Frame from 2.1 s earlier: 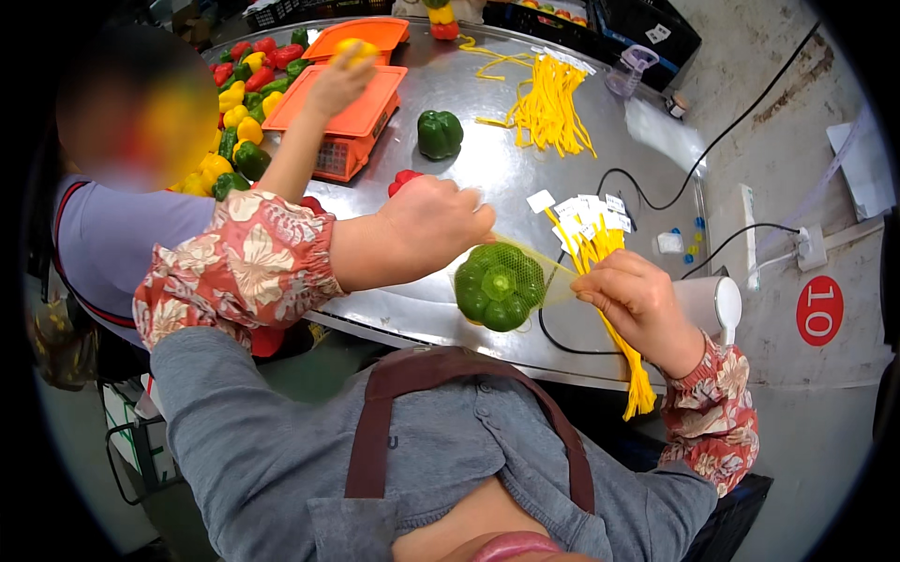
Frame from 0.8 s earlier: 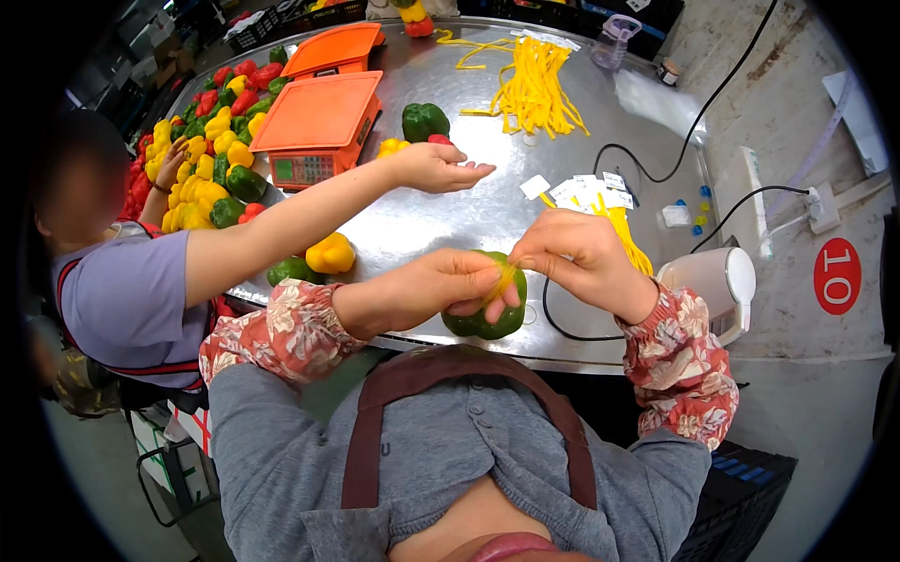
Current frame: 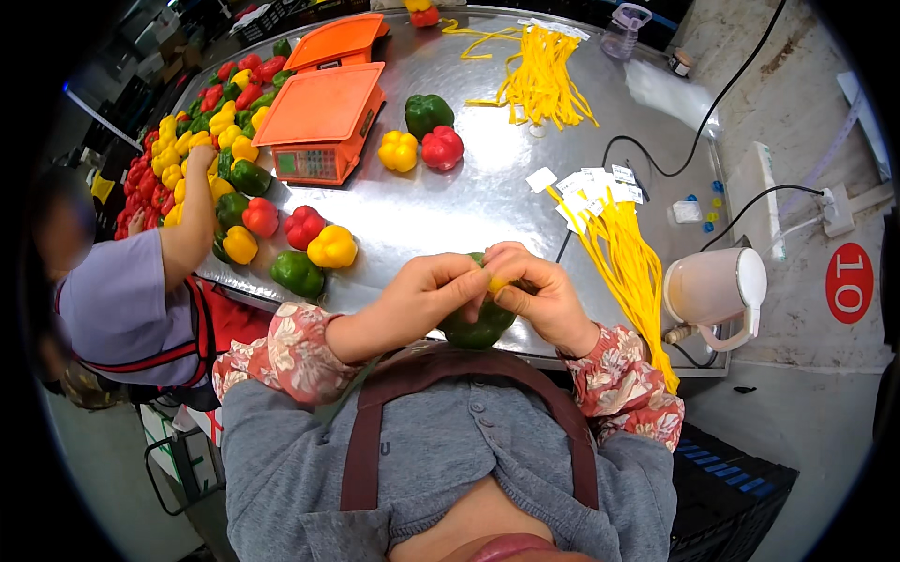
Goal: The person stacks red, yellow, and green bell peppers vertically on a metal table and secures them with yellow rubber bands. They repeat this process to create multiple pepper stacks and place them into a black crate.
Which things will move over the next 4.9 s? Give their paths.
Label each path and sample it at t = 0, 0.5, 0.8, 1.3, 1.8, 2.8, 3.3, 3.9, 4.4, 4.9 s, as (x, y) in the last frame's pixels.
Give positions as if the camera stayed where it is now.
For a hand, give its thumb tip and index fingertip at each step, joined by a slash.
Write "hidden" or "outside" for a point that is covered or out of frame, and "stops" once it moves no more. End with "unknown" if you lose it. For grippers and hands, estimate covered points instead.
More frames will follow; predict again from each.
netted stack of three bell peppers: (477, 306) (490, 306) (485, 302) (483, 307) (484, 325) (499, 311) stops
left hand: (485, 282)/(477, 306) (481, 284)/(485, 295) (457, 237)/(464, 259) (440, 287)/(443, 280) (484, 316)/(433, 318) (494, 293)/(489, 310) (499, 286)/(506, 287) (502, 285)/(497, 288) (494, 282)/(489, 289) (496, 273)/(496, 285)
right hand: (494, 301)/(489, 289) (511, 302)/(511, 289) (529, 307)/(524, 289) (525, 327)/(516, 311) (548, 289)/(531, 303) (505, 281)/(496, 258) (505, 295)/(509, 286) (507, 293)/(520, 285) (512, 294)/(511, 284) (509, 306)/(511, 289)

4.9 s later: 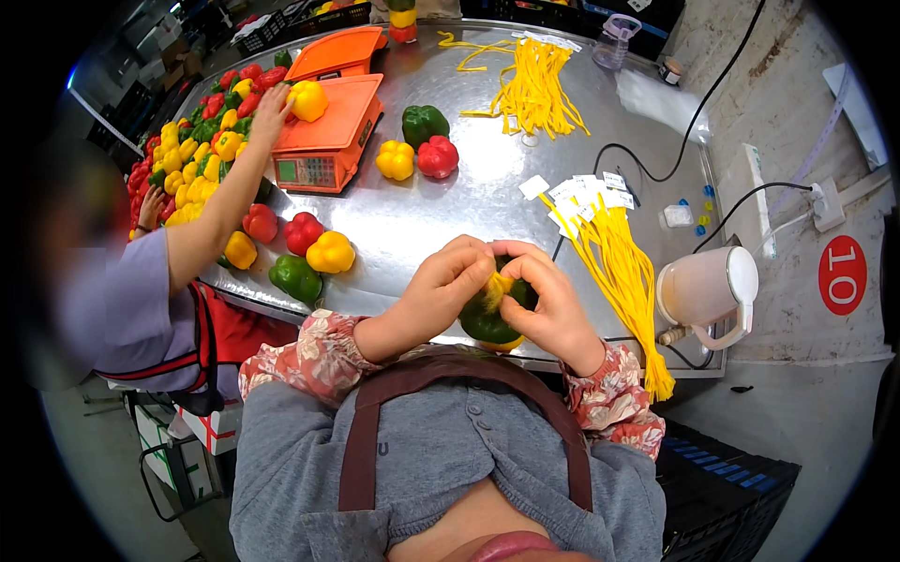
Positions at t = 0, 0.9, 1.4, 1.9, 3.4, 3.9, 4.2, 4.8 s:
netted stack of three bell peppers: (496, 306) (514, 307) (508, 305) (506, 308) (504, 303) (502, 311) (506, 312) (510, 285)
left hand: (488, 266)/(489, 280) (508, 277)/(502, 291) (510, 287)/(510, 285) (486, 295)/(478, 286) (499, 282)/(507, 274) (517, 280)/(508, 291) (510, 283)/(503, 279) (493, 305)/(497, 224)
right hand: (501, 300)/(503, 283) (561, 277)/(553, 280) (553, 275)/(547, 278) (553, 284)/(547, 287) (526, 261)/(531, 259) (517, 293)/(532, 281) (542, 303)/(550, 298) (567, 276)/(550, 248)

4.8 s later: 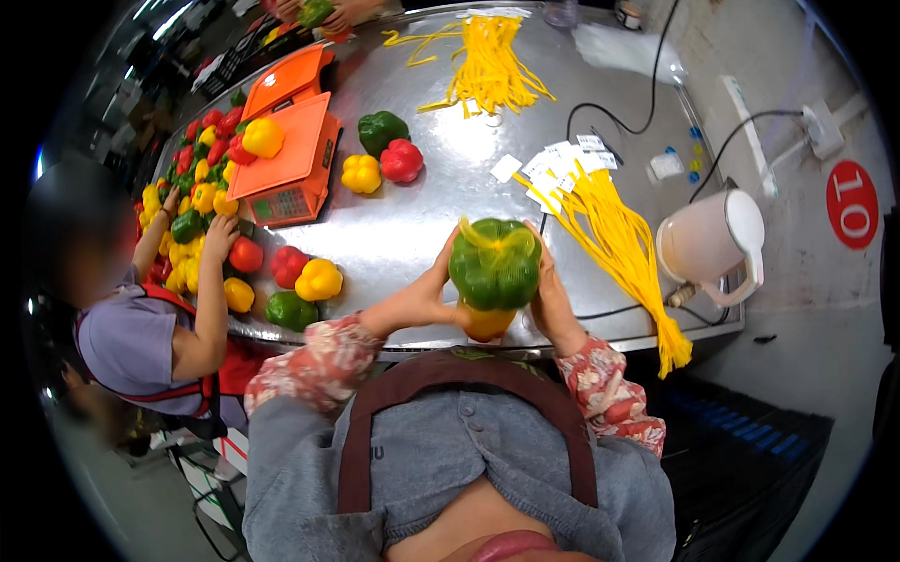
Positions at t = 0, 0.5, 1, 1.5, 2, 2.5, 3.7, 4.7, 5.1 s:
netted stack of three bell peppers: (492, 278) (549, 328) outside (468, 541) (453, 519) stops
netted stack of three bell peppers: (326, 34) (326, 34) (326, 34) (326, 34) (326, 34) (326, 34) (549, 453) outside outside
left hand: (472, 306)/(462, 220) (558, 264)/(579, 244) (575, 428)/(582, 435) (562, 376)/(559, 385) (540, 351)/(538, 359) (514, 293)/(516, 300) (489, 413)/(538, 364) (468, 438)/(481, 439) (472, 431)/(483, 426)
right hand: (543, 262)/(523, 232) (538, 341)/(586, 290) outside (476, 545)/(473, 540) (492, 529)/(497, 529) (565, 266)/(568, 263) (512, 416)/(580, 381) outside (517, 552)/(521, 551)

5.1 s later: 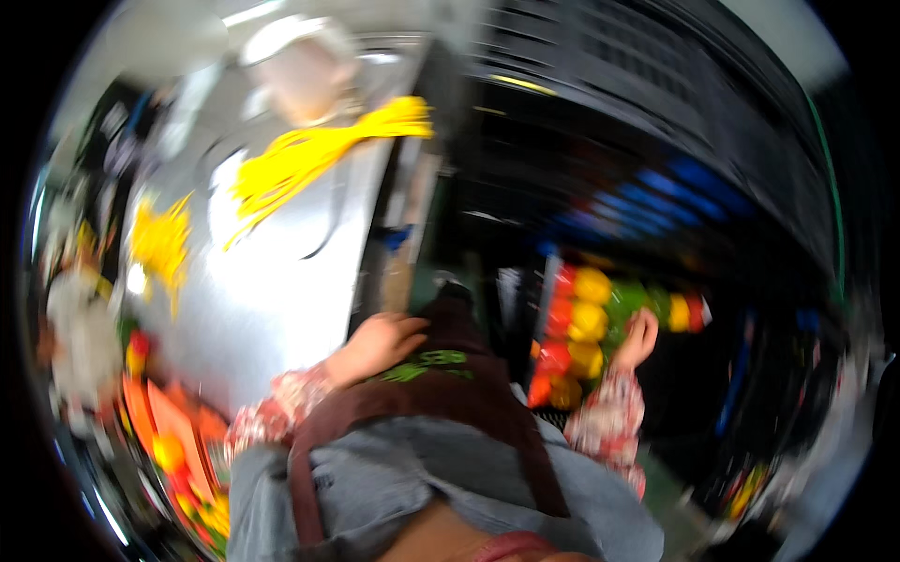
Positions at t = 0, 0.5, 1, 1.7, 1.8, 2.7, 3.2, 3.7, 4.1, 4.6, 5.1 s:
yellow mesh sleeve with white tag: hidden hidden (269, 275) (277, 302) (266, 327) (264, 375) (249, 387) (261, 377) (271, 402) (276, 430) (295, 429)
left hand: (423, 339)/(424, 325) (352, 333)/(352, 323) (268, 277)/(263, 268) (264, 344)/(242, 338) (267, 327)/(240, 311) (233, 371)/(244, 365) (245, 381)/(253, 373) (251, 389)/(260, 387) (252, 412)/(253, 409) (262, 444)/(259, 434) (281, 449)/(281, 438)
right hand: (635, 317)/(636, 312) (300, 250)/(300, 245) (272, 266)/(272, 264) (288, 206)/(297, 205) (278, 262)/(290, 258) (214, 321)/(228, 334) (198, 340)/(215, 348) (236, 353)/(242, 364) (262, 390)/(272, 396) (263, 416)/(277, 415) (279, 422)/(290, 425)

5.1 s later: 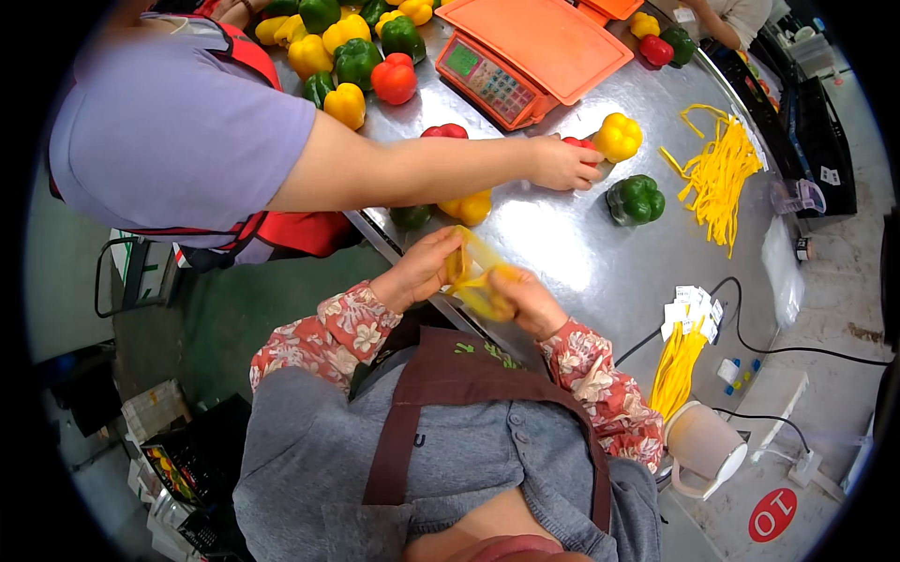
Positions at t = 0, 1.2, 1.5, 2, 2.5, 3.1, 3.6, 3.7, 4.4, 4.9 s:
yellow mesh sleeve with white tag: (478, 278) (441, 147) (442, 163) (470, 187) (477, 198) (482, 207) (486, 227) (486, 226) (489, 222) (490, 216)
red bell pepper: (444, 138) (444, 138) (443, 157) (474, 177) (487, 196) (491, 198) (498, 226) (499, 224) (506, 213) (522, 201)
yellow bell pepper: (465, 205) (465, 205) (465, 205) (465, 205) (465, 205) (469, 217) (466, 223) (466, 225) (471, 228) (460, 222)
left hand: (462, 231)/(473, 233) (422, 143)/(428, 152) (421, 138)/(424, 149) (428, 159)/(448, 167) (442, 192)/(449, 197) (440, 204)/(451, 211) (442, 210)/(452, 213) (445, 211)/(454, 214) (447, 211)/(454, 216) (431, 212)/(429, 211)
right hand: (498, 269)/(485, 272) (455, 111)/(446, 120) (470, 131)/(464, 141) (490, 147)/(480, 148) (496, 165)/(483, 168) (494, 175)/(484, 175) (489, 203)/(486, 201) (488, 203)/(487, 199) (499, 202)/(493, 192) (492, 210)/(485, 190)

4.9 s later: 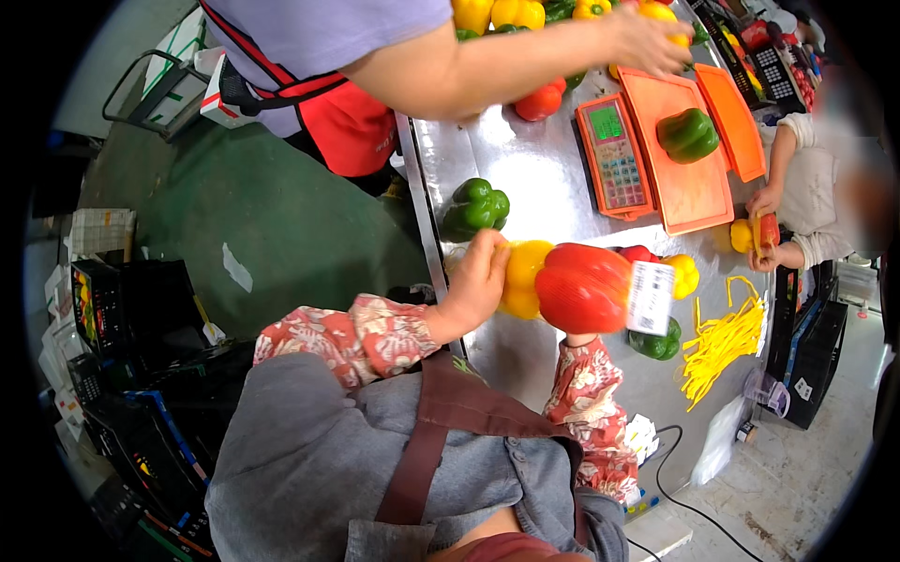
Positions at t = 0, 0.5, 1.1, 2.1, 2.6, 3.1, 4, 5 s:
yellow mesh sleeve with white tag: (548, 284) (494, 192) (457, 191) (521, 346) (520, 385) (535, 382) (546, 395) (543, 422)
red bell pepper: (582, 288) (508, 164) (435, 160) (488, 357) (510, 359) (526, 362) (533, 377) (553, 408)
yellow bell pepper: (526, 278) (475, 210) (471, 205) (558, 365) (554, 429) (570, 433) (575, 448) (572, 489)
green bell pepper: (475, 209) (484, 220) (494, 232) (591, 332) (568, 398) (573, 404) (555, 444) (539, 456)
left hand: (504, 248)/(501, 245) (444, 171)/(449, 180) (438, 176)/(453, 168) (577, 342)/(572, 330) (559, 423)/(562, 415) (583, 402)/(582, 395) (574, 449)/(576, 442) (559, 435)/(565, 431)
right hand: (551, 276)/(554, 254) (521, 195)/(516, 185) (521, 203)/(506, 203) (599, 351)/(596, 331) (556, 411)/(554, 400) (564, 422)/(550, 405) (530, 453)/(549, 450) (553, 477)/(557, 437)

